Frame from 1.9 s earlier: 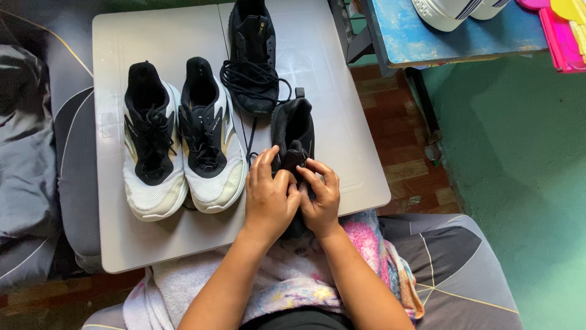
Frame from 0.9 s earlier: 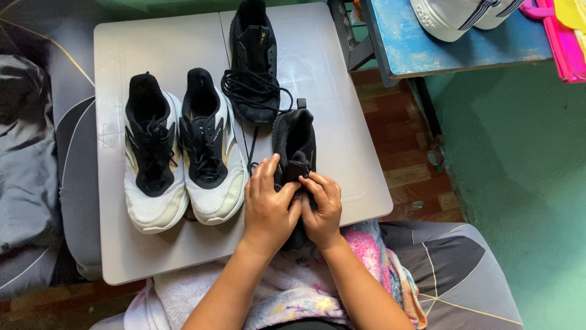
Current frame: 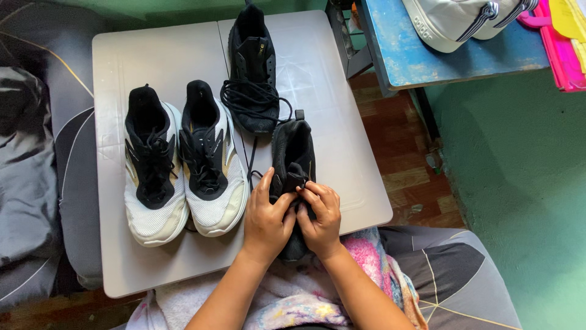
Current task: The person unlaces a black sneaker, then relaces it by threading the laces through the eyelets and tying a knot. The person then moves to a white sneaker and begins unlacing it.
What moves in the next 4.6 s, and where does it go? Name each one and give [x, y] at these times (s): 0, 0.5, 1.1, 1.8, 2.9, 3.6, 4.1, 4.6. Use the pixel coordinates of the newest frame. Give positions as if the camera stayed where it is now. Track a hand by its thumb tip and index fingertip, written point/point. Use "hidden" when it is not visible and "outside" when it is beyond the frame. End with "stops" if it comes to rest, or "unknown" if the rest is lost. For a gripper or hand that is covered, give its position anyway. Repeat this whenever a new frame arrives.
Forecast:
black shoelace: [295, 199] [295, 198] [297, 198] [297, 198] [297, 197] [297, 194] [291, 193] [280, 189]
left hand: [293, 207]/[294, 190] [292, 207]/[294, 188] [292, 207]/[295, 190] [292, 206]/[296, 187] [297, 207]/[294, 187] [300, 200]/[297, 189] [293, 197]/[289, 191] [281, 193]/[278, 191]

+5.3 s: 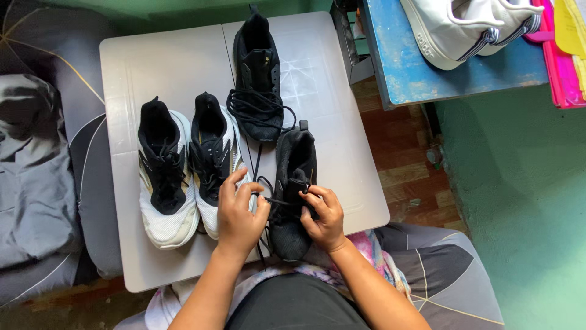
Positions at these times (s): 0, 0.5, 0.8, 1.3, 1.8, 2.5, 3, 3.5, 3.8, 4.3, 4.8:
black sneaker: [294, 192] [295, 191] [294, 192] [295, 192] [293, 194] [291, 187] [289, 184] [286, 180] [283, 176] [277, 171] [275, 171]
black shoelace: [271, 200] [297, 201] [290, 203] [297, 206] [288, 205] [287, 200] [285, 192] [284, 186] [281, 182] [275, 177] [273, 177]
left hand: [261, 197]/[258, 189] [296, 208]/[297, 192] [288, 208]/[290, 191] [296, 209]/[295, 200] [285, 208]/[285, 203] [281, 188]/[278, 183] [278, 188]/[276, 184] [277, 189]/[274, 183] [274, 185]/[271, 178] [268, 181]/[265, 174] [266, 182]/[261, 175]
right hand: [304, 207]/[303, 193] [306, 208]/[304, 191] [307, 208]/[304, 193] [305, 208]/[304, 193] [306, 208]/[306, 194] [305, 197]/[303, 185] [301, 196]/[296, 184] [297, 191]/[291, 180] [294, 188]/[288, 176] [286, 183]/[282, 173] [287, 182]/[280, 172]

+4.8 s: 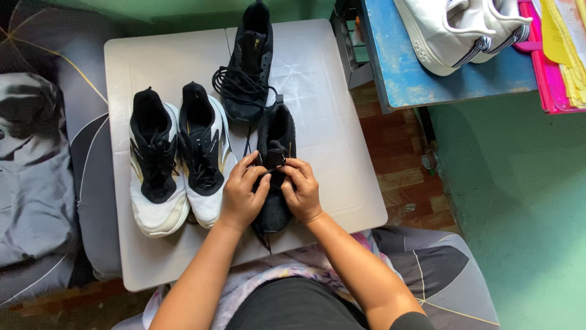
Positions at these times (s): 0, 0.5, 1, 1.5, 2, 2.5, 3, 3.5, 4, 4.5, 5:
black sneaker: [276, 166] [279, 175] [287, 181] stops
black shoelace: [274, 172] [278, 186] [285, 193] [291, 192] [288, 193] [278, 196] [268, 194] [288, 195] [290, 188] stops
left hand: [267, 177]/[263, 170] [271, 191]/[269, 182] [285, 202]/[278, 188] [291, 195]/[290, 186] [288, 193]/[285, 187] [276, 196]/[274, 195] [271, 195]/[266, 185] [288, 190]/[281, 167] [288, 175]/[279, 159] [278, 163]/[272, 155] [279, 158]/[279, 155]
right hand: [287, 177]/[281, 167] [297, 186]/[289, 175] [304, 194]/[298, 181] [298, 197]/[297, 178] [296, 196]/[293, 178] [296, 195]/[295, 177] [295, 195]/[294, 176] [298, 194]/[295, 176] [292, 185]/[296, 175] [302, 176]/[302, 174] [306, 176]/[305, 173]

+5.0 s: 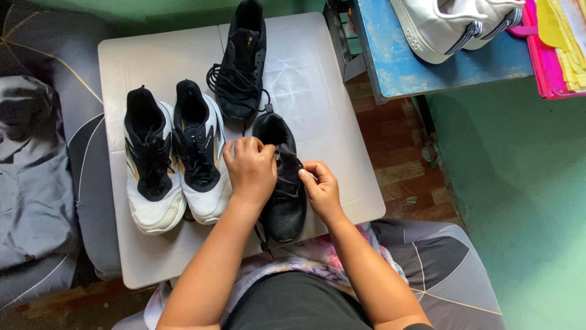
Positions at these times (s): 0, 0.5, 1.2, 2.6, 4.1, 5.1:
left hand: [273, 154]/[272, 151] [271, 168]/[267, 153] [289, 193]/[285, 164] [284, 190]/[276, 184] stops
right hand: [301, 171]/[299, 168] [298, 175]/[298, 171] [298, 176]/[299, 171] [292, 190]/[290, 171] [294, 185]/[296, 183] [288, 183]/[293, 180]

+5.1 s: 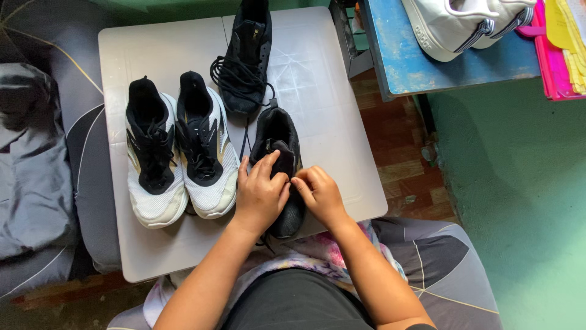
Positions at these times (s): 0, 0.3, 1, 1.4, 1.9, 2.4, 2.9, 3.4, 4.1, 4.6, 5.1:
black shoelace: [291, 183] [289, 188] [290, 185] [286, 182] [262, 192] [263, 194] [273, 192] [281, 186] [272, 189] [273, 189] [281, 183]
left hand: [288, 185]/[282, 180] [286, 185]/[280, 179] [286, 186]/[282, 180] [283, 184]/[279, 178] [251, 165]/[248, 160] [260, 175]/[251, 169] [268, 179]/[253, 177] [263, 180]/[253, 181] stops
right hand: [293, 180]/[297, 178] [292, 191]/[288, 163] [292, 188]/[290, 175] [300, 187]/[297, 174] [297, 189]/[297, 178] [280, 193]/[284, 184] [280, 190]/[284, 186] [308, 179]/[312, 177] [279, 189]/[277, 180] [283, 187]/[287, 185] [310, 175]/[314, 173]

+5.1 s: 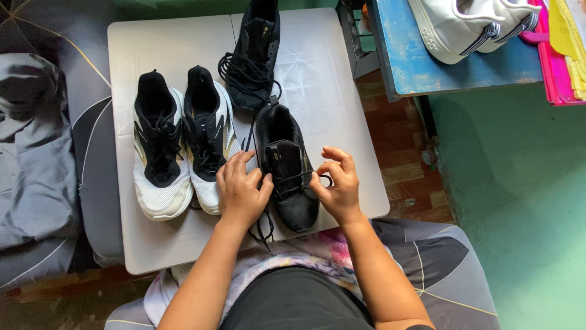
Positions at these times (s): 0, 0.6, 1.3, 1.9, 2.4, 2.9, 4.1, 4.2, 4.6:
black shoelace: [287, 181] [276, 187] [279, 186] [287, 180] [277, 187] stops
left hand: [269, 178]/[259, 180] [270, 178]/[261, 178] [270, 179]/[260, 178] [268, 179]/[259, 180] [269, 179]/[260, 178] [269, 180]/[261, 179] [279, 190]/[270, 154] stops
right hand: [315, 174]/[320, 172] [284, 190]/[285, 179] [291, 183]/[293, 181] [317, 176]/[323, 167] [284, 188]/[286, 180] [290, 185]/[295, 184] [292, 186]/[291, 176] [290, 185]/[287, 176] [289, 185]/[291, 182]

